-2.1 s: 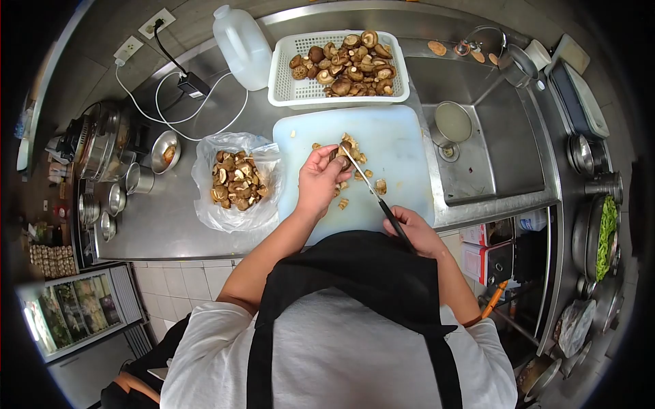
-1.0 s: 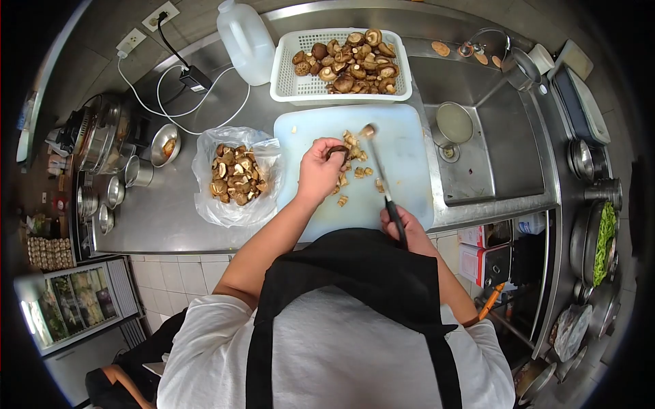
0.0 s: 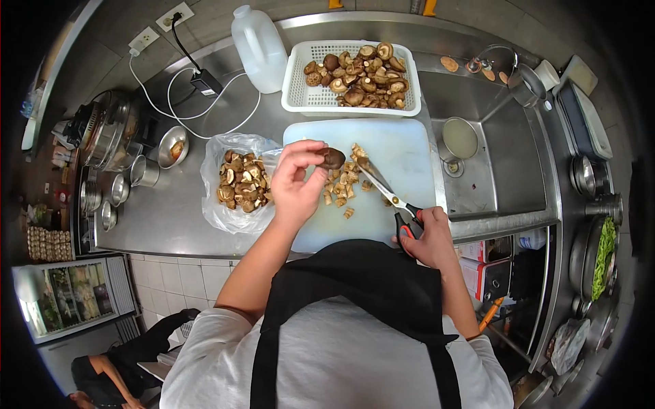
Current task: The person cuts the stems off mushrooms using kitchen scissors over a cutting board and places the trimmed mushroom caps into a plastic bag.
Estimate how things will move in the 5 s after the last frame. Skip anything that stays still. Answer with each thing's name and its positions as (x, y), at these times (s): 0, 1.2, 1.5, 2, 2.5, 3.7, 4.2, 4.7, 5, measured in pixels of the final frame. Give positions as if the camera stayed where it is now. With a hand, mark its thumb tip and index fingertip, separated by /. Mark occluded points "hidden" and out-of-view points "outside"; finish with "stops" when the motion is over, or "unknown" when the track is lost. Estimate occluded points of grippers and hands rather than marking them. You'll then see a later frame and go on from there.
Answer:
black and red kitchen scissors: (395, 200) (358, 200) (305, 200) (270, 202) (331, 195) (433, 212) (396, 204) (371, 209) (371, 208)
dark brown shiitake mushroom: (331, 158) (293, 159) (262, 174) (242, 189) (233, 181) hidden hidden hidden hidden
light brown shiitake mushroom: hidden hidden hidden hidden hidden (354, 81) (339, 80) (309, 176) (315, 171)
left hand: (326, 165)/(316, 155) (291, 165)/(283, 159) (258, 181)/(252, 180) (234, 187)/(234, 186) (236, 182)/(230, 173) (354, 93)/(350, 83) (335, 72)/(337, 67) (302, 178)/(307, 168) (307, 177)/(306, 169)
right hand: (400, 238)/(422, 219) (370, 245)/(379, 226) (322, 234)/(326, 222) (283, 221)/(301, 224) (351, 232)/(360, 224) (425, 240)/(434, 230) (408, 238)/(414, 235) (386, 245)/(400, 223) (388, 242)/(402, 222)

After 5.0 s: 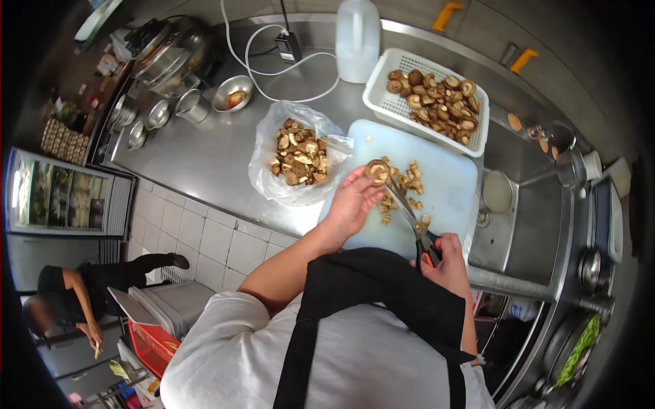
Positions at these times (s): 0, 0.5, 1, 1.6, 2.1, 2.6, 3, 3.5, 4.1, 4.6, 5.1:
light brown shiitake mushroom: (377, 172) (376, 169) (371, 166) (377, 167) (380, 173) (381, 167) (386, 164) (388, 159) (392, 165) stops
left hand: (368, 174)/(368, 166) (380, 175)/(376, 156) (368, 162)/(371, 152) (373, 164)/(376, 156) (379, 167)/(383, 162) (376, 162)/(380, 155) (379, 162)/(384, 153) (379, 156)/(385, 147) (389, 168)/(388, 152) stops
right hand: (418, 262)/(438, 248) (419, 256)/(431, 238) (426, 257)/(443, 241) (426, 254)/(445, 239) (431, 252)/(445, 240) (418, 258)/(437, 246) (418, 260)/(434, 245) (416, 255)/(430, 243) (404, 258)/(426, 244) (426, 247)/(421, 253) (416, 247)/(416, 252)

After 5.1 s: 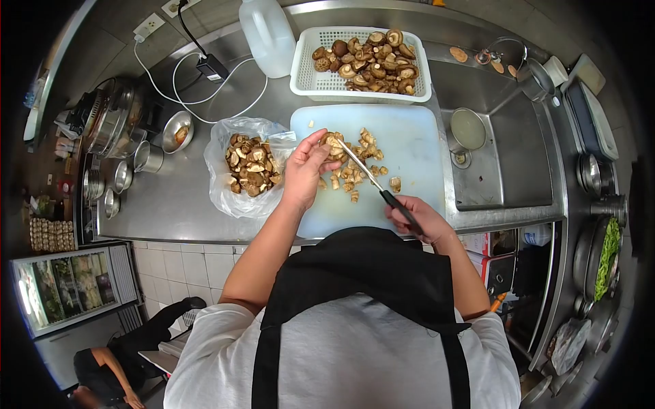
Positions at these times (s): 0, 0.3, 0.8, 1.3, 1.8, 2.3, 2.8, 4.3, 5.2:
light brown shiitake mushroom: (333, 146) (329, 151) (332, 153) (329, 154) (331, 156) (329, 159) (340, 151) (346, 148) (330, 149)
left hand: (326, 147)/(327, 134) (324, 145)/(328, 138) (332, 151)/(331, 138) (329, 152)/(327, 139) (329, 157)/(332, 143) (325, 152)/(336, 141) (331, 152)/(334, 141) (343, 158)/(350, 130) (317, 142)/(332, 134)
right hand: (390, 213)/(393, 218) (395, 214)/(406, 200) (406, 210)/(418, 193) (406, 210)/(418, 194) (408, 207)/(420, 192) (415, 208)/(426, 193) (404, 221)/(417, 203) (406, 221)/(394, 225) (395, 235)/(408, 222)

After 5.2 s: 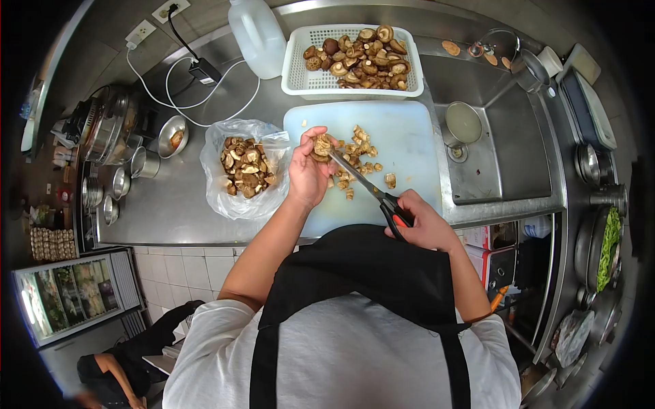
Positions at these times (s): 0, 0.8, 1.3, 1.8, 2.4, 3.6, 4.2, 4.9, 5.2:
black and red kitchen scissors: (375, 191) (362, 190) (356, 186) (381, 184) (355, 127) (292, 183) (271, 185) (278, 186) (266, 185)
light brown shiitake mushroom: (321, 147) (320, 134) (317, 131) (331, 157) hidden (247, 162) (235, 169) (240, 170) (237, 174)
left hand: (308, 141)/(323, 132) (312, 142)/(315, 116) (309, 138)/(309, 113) (335, 161)/(331, 138) (350, 181)/(351, 154) (245, 164)/(237, 162) (235, 169)/(233, 164) (236, 170)/(231, 168) (236, 173)/(232, 172)
right hand: (390, 231)/(403, 218) (375, 235)/(389, 221) (363, 227)/(379, 221) (380, 226)/(395, 219) (355, 170)/(361, 157) (313, 222)/(324, 206) (290, 214)/(300, 209) (301, 221)/(311, 208) (287, 212)/(299, 211)

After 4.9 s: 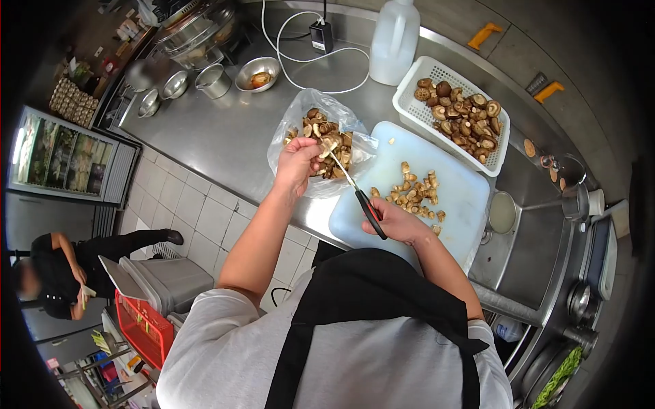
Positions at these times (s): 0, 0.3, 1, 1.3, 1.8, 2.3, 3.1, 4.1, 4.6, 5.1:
black and red kitchen scissors: (353, 185) (345, 179) (399, 188) (379, 205) (348, 177) (340, 174) (358, 177) (360, 176) (366, 201) (370, 222)
left hand: (320, 147)/(315, 141) (317, 148)/(313, 145) (334, 173)/(335, 163) (383, 183)/(391, 169) (367, 184)/(376, 173) (383, 205)/(390, 189) (375, 180)/(386, 174) (380, 181)/(393, 177) (381, 181)/(396, 181) (373, 184)/(388, 184)
right hand: (359, 228)/(369, 220) (352, 214)/(359, 217) (389, 211)/(393, 216) (383, 225)/(390, 204) outside (194, 345)/(164, 384) (263, 299)/(286, 336) (477, 311)/(544, 316) (483, 270)/(531, 270) (542, 313)/(565, 315)

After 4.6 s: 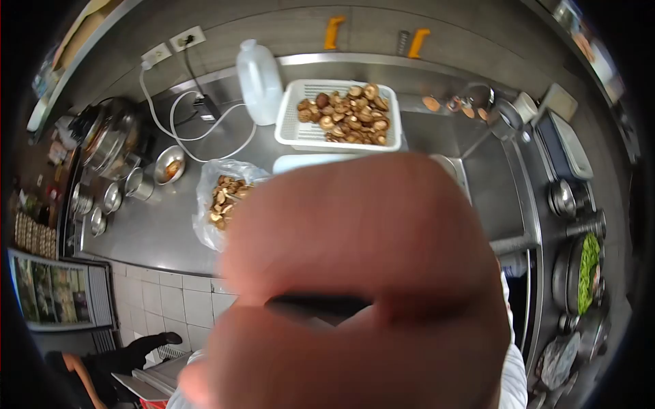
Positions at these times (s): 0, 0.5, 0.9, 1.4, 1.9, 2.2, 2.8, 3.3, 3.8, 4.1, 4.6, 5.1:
black and red kitchen scissors: (284, 233) (301, 248) (273, 211) (377, 210) (387, 234) (401, 233) (364, 215) (360, 231) (360, 227) (363, 226) stops
small brown shiitake mushroom with thick stem: hidden hidden hidden hidden hidden (318, 113) (323, 154) (315, 175) (320, 182) (318, 189) (322, 192) (324, 195)
left hand: (285, 210)/(300, 204) (286, 215)/(302, 209) (284, 206)/(298, 200) (379, 214)/(379, 205) (316, 118)/(320, 111) (318, 117)/(318, 107) (312, 158)/(330, 148) (304, 171)/(319, 167) (310, 180)/(314, 172) (309, 184)/(314, 175) (316, 185)/(317, 184) (318, 186)/(320, 189)
right hand: (243, 244)/(253, 225) (403, 252)/(437, 238) (351, 205)/(366, 182) (369, 242)/(372, 226) (403, 269)/(394, 257) (398, 261)/(387, 242) (366, 246)/(376, 237) (374, 267)/(390, 247) (375, 264)/(391, 245) (382, 261)/(396, 241) (387, 256)/(399, 236) (390, 249)/(402, 234)

